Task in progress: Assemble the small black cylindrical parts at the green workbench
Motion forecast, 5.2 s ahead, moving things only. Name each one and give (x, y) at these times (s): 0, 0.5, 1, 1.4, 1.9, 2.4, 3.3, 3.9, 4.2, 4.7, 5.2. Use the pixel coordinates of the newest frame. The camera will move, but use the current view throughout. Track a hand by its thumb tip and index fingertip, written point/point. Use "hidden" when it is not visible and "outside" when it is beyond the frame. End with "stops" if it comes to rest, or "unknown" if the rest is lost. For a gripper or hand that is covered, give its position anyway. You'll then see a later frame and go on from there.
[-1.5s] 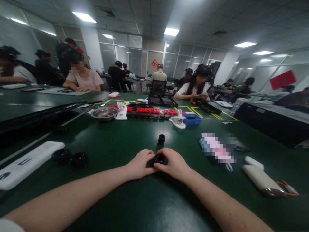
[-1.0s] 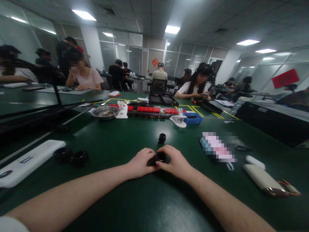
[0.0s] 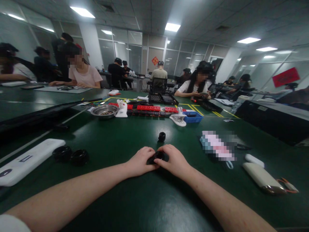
right hand: (158, 160)/(158, 153) (159, 159)/(158, 153) (160, 156)/(159, 154) (155, 165)/(156, 152) (156, 163)/(159, 151) (157, 162)/(158, 145) (156, 161)/(158, 144) (157, 160)/(157, 146) (160, 161)/(157, 143) stops

